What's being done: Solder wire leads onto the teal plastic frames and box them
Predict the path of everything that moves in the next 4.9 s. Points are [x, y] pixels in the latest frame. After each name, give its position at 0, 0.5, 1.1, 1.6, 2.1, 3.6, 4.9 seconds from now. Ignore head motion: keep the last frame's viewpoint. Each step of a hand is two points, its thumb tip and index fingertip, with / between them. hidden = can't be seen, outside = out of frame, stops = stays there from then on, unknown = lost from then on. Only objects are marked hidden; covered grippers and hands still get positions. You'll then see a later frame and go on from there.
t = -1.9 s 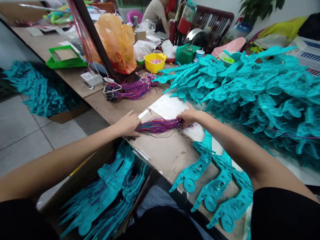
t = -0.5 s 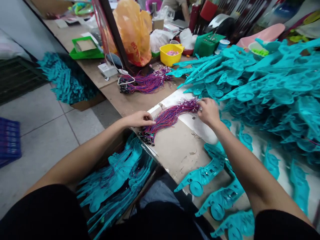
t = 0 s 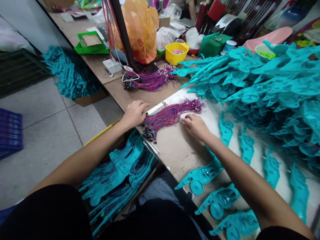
bundle of red and blue wire leads: [170, 115] [170, 115] [167, 115] [165, 119] stops
left hand: [146, 113]/[149, 110] [153, 115]/[153, 117] [153, 131]/[154, 120] [156, 138]/[154, 129] [152, 80]/[154, 89] [159, 121]/[159, 126] [162, 78]/[165, 87]
right hand: [184, 122]/[180, 119] [179, 120]/[175, 115] [168, 120]/[166, 121] [172, 112]/[171, 114] [190, 100]/[187, 97] [179, 114]/[180, 115] [192, 106]/[185, 104]

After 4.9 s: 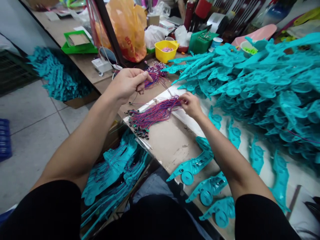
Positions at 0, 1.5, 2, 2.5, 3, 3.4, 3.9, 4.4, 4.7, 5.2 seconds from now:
single red and blue wire lead: hidden hidden hidden hidden hidden [169, 115] [159, 104] [152, 101] [151, 104] [176, 116]
left hand: [148, 73]/[151, 82] [146, 114]/[143, 109] [167, 130]/[164, 133] [153, 125]/[151, 124] [171, 125]/[170, 128] [160, 121]/[158, 124] [142, 104]/[144, 108] [134, 96]/[136, 98] [142, 116]/[144, 119] [171, 132]/[169, 114]
right hand: [181, 101]/[176, 99] [194, 113]/[197, 115] [193, 106]/[196, 110] [194, 109]/[199, 112] [196, 106]/[201, 109] [188, 109]/[192, 111] [191, 113]/[194, 111] [198, 115]/[193, 108] [183, 139]/[181, 138] [194, 120]/[195, 119]

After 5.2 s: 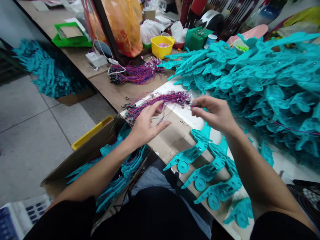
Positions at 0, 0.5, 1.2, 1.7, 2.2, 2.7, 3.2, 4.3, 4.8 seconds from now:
single red and blue wire lead: [173, 105] [172, 103] [181, 84] [183, 78] [195, 135] [188, 139] [180, 139] stops
single red and blue wire lead: [164, 117] [164, 117] [164, 117] [164, 117] [164, 117] [164, 117] [164, 117] [174, 83] [187, 82]
teal plastic frame: [197, 151] [197, 151] [197, 151] [197, 151] [197, 151] [192, 145] [191, 148] stops
left hand: [168, 122]/[166, 105] [183, 84]/[178, 95] [175, 89]/[174, 88] [169, 78]/[169, 77] [178, 152]/[177, 152] [173, 157]/[175, 156] [150, 126]/[149, 128] [158, 88]/[160, 86] [159, 92]/[160, 88]
right hand: [189, 109]/[190, 109] [175, 93]/[176, 88] [194, 74]/[193, 79] [198, 70]/[197, 74] [217, 114]/[215, 115] [207, 120]/[201, 119] [190, 110]/[185, 109] unknown

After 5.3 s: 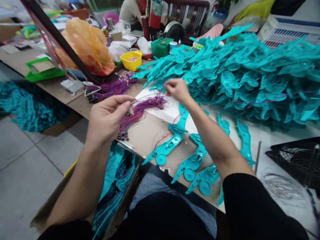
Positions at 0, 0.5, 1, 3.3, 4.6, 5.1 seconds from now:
single red and blue wire lead: [149, 95] [138, 85] [156, 92] [186, 155] stops
single red and blue wire lead: hidden hidden hidden [109, 82] [117, 60] [114, 49]
left hand: [132, 100]/[134, 96] [118, 93]/[117, 90] [126, 107]/[124, 100] [122, 90]/[123, 99] [109, 78]/[111, 86] [88, 83]/[94, 88]
right hand: [163, 85]/[163, 88] [154, 75]/[157, 74] [189, 82]/[189, 82] unknown

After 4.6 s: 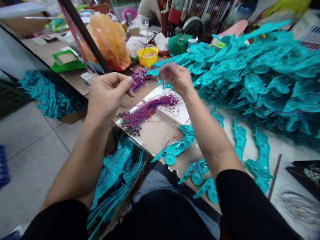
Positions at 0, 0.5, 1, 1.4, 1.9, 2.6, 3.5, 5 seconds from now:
single red and blue wire lead: [146, 57] [158, 44] [239, 162] [231, 162] [219, 176] stops
left hand: [135, 75]/[135, 82] [119, 80]/[124, 85] [220, 188]/[218, 189] [217, 191]/[209, 182] [139, 118]/[136, 116] [142, 118]/[140, 110] [141, 109]/[139, 113] [157, 85]/[158, 94]
right hand: [161, 66]/[165, 69] [200, 45]/[194, 57] [252, 133]/[249, 137] [243, 140]/[238, 144] [180, 121]/[177, 120] [159, 107]/[160, 109] [165, 96]/[165, 98] [164, 97]/[164, 97]

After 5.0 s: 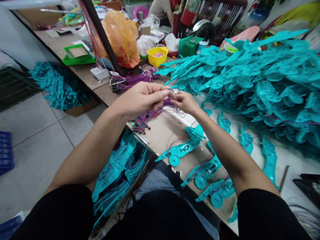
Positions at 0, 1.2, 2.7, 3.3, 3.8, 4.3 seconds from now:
single red and blue wire lead: [173, 87] [172, 96] [251, 194] stops
single red and blue wire lead: hidden hidden hidden hidden [150, 80] [157, 85]
left hand: [171, 90]/[170, 98] [162, 104]/[162, 106] [153, 121]/[149, 116] [134, 109]/[133, 109] [137, 68]/[140, 75] [145, 86]/[146, 93]
right hand: [171, 101]/[172, 100] [187, 88]/[189, 92] [263, 145]/[254, 141] [174, 106]/[172, 104] [156, 94]/[155, 91] [165, 83]/[169, 85]

